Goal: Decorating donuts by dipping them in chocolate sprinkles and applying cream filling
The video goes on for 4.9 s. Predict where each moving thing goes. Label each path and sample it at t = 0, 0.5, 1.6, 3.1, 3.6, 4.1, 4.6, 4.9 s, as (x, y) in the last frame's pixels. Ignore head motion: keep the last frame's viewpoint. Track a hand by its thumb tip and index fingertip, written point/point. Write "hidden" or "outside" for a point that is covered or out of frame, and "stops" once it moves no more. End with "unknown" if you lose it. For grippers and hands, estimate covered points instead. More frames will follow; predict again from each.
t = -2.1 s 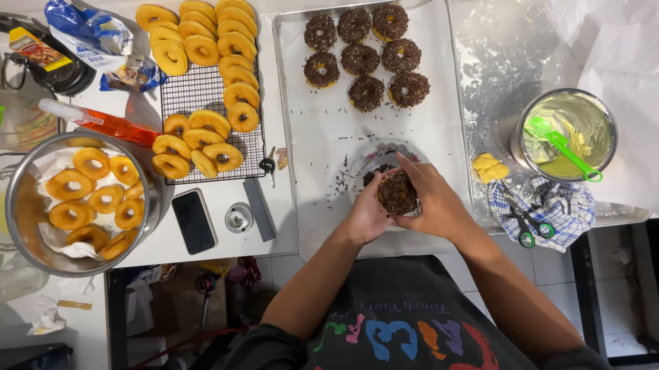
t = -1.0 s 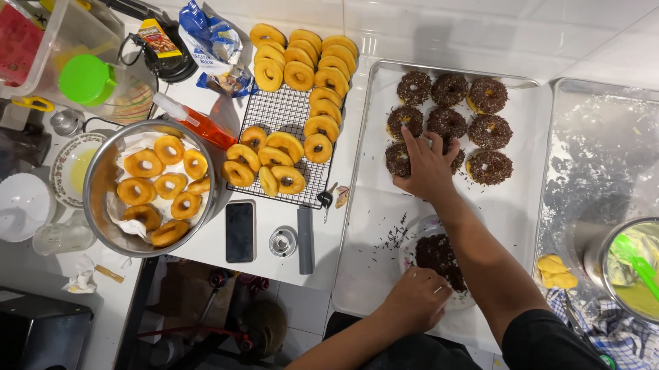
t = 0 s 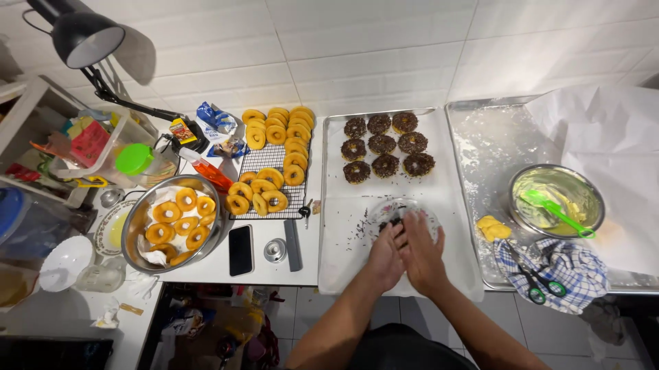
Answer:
golden ring donut: (263, 186) (263, 186) (263, 186) (266, 232) (278, 250) (332, 250) (407, 269) (432, 267)
left hand: (390, 220)/(402, 223) (420, 291)/(429, 265) (192, 326)/(182, 320) (208, 213)/(239, 209) (242, 234)/(266, 217) (327, 232)/(340, 223) (412, 251)/(414, 240) (442, 247)/(444, 237)
right hand: (404, 246)/(407, 216) (444, 306)/(444, 272) (414, 248)/(413, 239) (221, 238)/(210, 219) (431, 238)/(448, 217) (568, 243)/(584, 215) (617, 242)/(605, 230) (618, 240)/(585, 221)

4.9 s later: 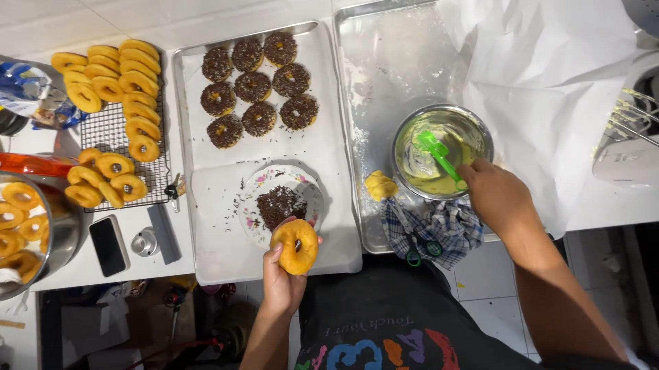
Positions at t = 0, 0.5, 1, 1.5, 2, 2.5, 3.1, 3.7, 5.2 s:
golden ring donut: (295, 247) (355, 230) (394, 213) (411, 210) (402, 210) (403, 202) (412, 193) (396, 203) (395, 248)
green spatula: (441, 157) (431, 157) (424, 134) (443, 182) (437, 170) (461, 187) (455, 229) (448, 248) (469, 275)
left hand: (280, 243)/(295, 220) (345, 222)/(357, 204) (390, 203)/(401, 189) (408, 199)/(415, 187) (397, 197)/(411, 189) (379, 172)/(411, 182) (377, 171)/(419, 165) (358, 215)/(380, 172) (355, 229)/(406, 215)
right hand: (487, 191)/(461, 169) (451, 207)/(445, 197) (452, 138)/(451, 145) (482, 189)/(493, 198) (470, 173)/(459, 171) (510, 196)/(497, 187) (493, 268)/(501, 281) (466, 292)/(470, 276) (538, 323)/(539, 301)

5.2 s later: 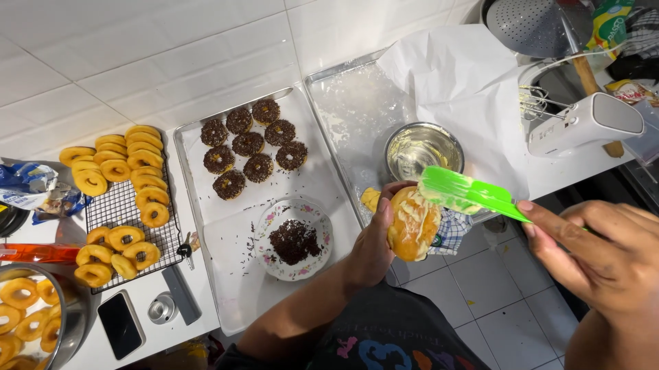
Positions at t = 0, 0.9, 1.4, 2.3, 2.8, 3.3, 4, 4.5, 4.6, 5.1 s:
golden ring donut: (413, 223) (396, 208) (404, 198) (415, 224) (410, 212) (402, 224) (358, 213) (383, 218) (381, 211) (386, 196)
green spatula: (476, 195) (448, 205) (436, 247) (461, 199) (451, 244) (489, 228) (439, 152) (444, 171) (442, 162) (459, 158)
left hand: (385, 201)/(416, 187) (362, 183)/(403, 174) (368, 178)/(405, 166) (385, 181)/(442, 183) (378, 184)/(436, 198) (369, 188)/(427, 192) (325, 199)/(359, 195) (355, 208)/(380, 203) (352, 197)/(380, 193) (357, 187)/(388, 179)
right hand: (532, 219)/(526, 201) (490, 242)/(491, 224) (484, 268)/(479, 247) (522, 215)/(512, 203) (521, 249)/(491, 249) (547, 240)/(523, 233) (459, 156)/(458, 158) (457, 156)/(465, 161) (461, 147)/(466, 152) (492, 151)/(483, 151)

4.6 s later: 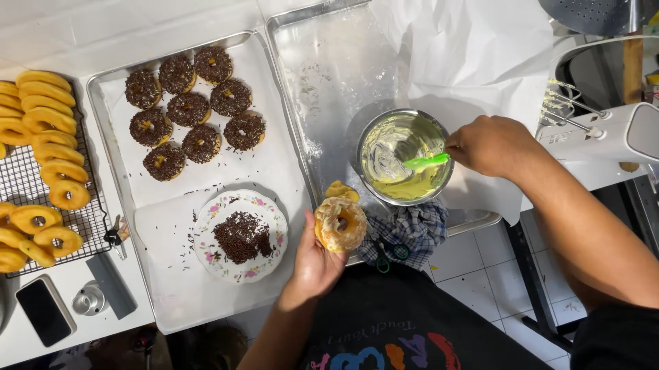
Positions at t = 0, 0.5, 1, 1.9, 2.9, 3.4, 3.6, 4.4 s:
golden ring donut: (340, 224) (347, 207) (373, 210) (379, 241) (361, 253) (358, 238) (350, 233) (344, 236)
green spatula: (424, 162) (444, 169) (443, 254) (471, 260) (458, 247) (431, 233) (422, 267) (427, 249)
left hand: (306, 204)/(341, 200) (313, 193)/(353, 184) (336, 186)/(384, 181) (347, 200)/(404, 213) (335, 214)/(392, 219) (347, 214)/(380, 205) (335, 213)/(380, 197) (302, 214)/(357, 201)
right hand: (451, 150)/(456, 154) (487, 170)/(476, 165) (502, 257)/(494, 244) (539, 267)/(531, 254) (511, 264)/(504, 249) (481, 270)/(468, 255) (469, 306)/(461, 293) (493, 288)/(474, 267)

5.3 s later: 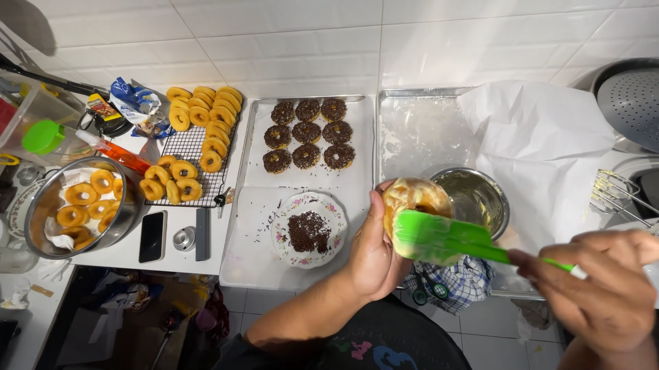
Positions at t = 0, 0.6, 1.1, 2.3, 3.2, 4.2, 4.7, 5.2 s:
golden ring donut: (416, 209) (399, 225) (401, 225) (110, 276) (60, 327) (139, 256) (145, 277) (132, 278)
green spatula: (463, 241) (492, 190) (468, 209) hidden hidden (473, 226) stops
clear bag of chocolate sprinkles: hidden hidden hidden hidden (5, 174) (320, 308) (356, 270) (354, 260)
left hand: (372, 194)/(423, 184) (356, 212)/(387, 194) (355, 209)/(388, 191) (77, 291)/(94, 271) (58, 324)/(60, 325) (107, 249)/(139, 237) (110, 276)/(138, 260) (95, 279)/(122, 262)
right hand: (525, 271)/(526, 255) (558, 231)/(550, 208) (508, 263)/(497, 245) (210, 241)/(207, 223) (7, 174)/(14, 175) (311, 285)/(325, 288) (338, 277)/(345, 267) (341, 268)/(351, 263)

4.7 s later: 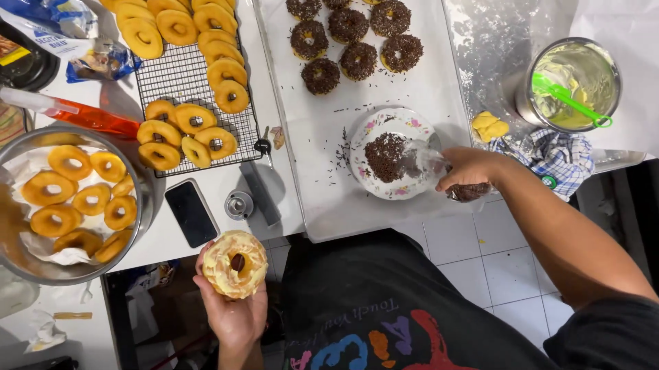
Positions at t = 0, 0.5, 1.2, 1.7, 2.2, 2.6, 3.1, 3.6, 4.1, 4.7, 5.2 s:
golden ring donut: (235, 263) (217, 269) (213, 265) (218, 264) (237, 248) (211, 259) (117, 272) (25, 356) outside (102, 275) (379, 167)
clear bag of chocolate sprinkles: (458, 181) (456, 171) (454, 158) (465, 160) (465, 170) (454, 177) (427, 185) (58, 209) outside outside hidden
left hand: (196, 279)/(211, 247) (175, 288)/(190, 255) (169, 282)/(187, 247) (176, 281)/(193, 246) (194, 264)/(211, 232) (167, 280)/(180, 244) (62, 300)/(87, 256) outside/(2, 343) outside (52, 289)/(90, 251) (379, 174)/(379, 150)
right hand: (440, 192)/(439, 180) (445, 183)/(449, 174) (454, 173)/(457, 167) (467, 170)/(469, 166) (465, 183)/(461, 175) (451, 191)/(451, 183) (451, 171)/(440, 165) (81, 178)/(86, 178) outside (273, 199)/(274, 174) (464, 192)/(472, 176)

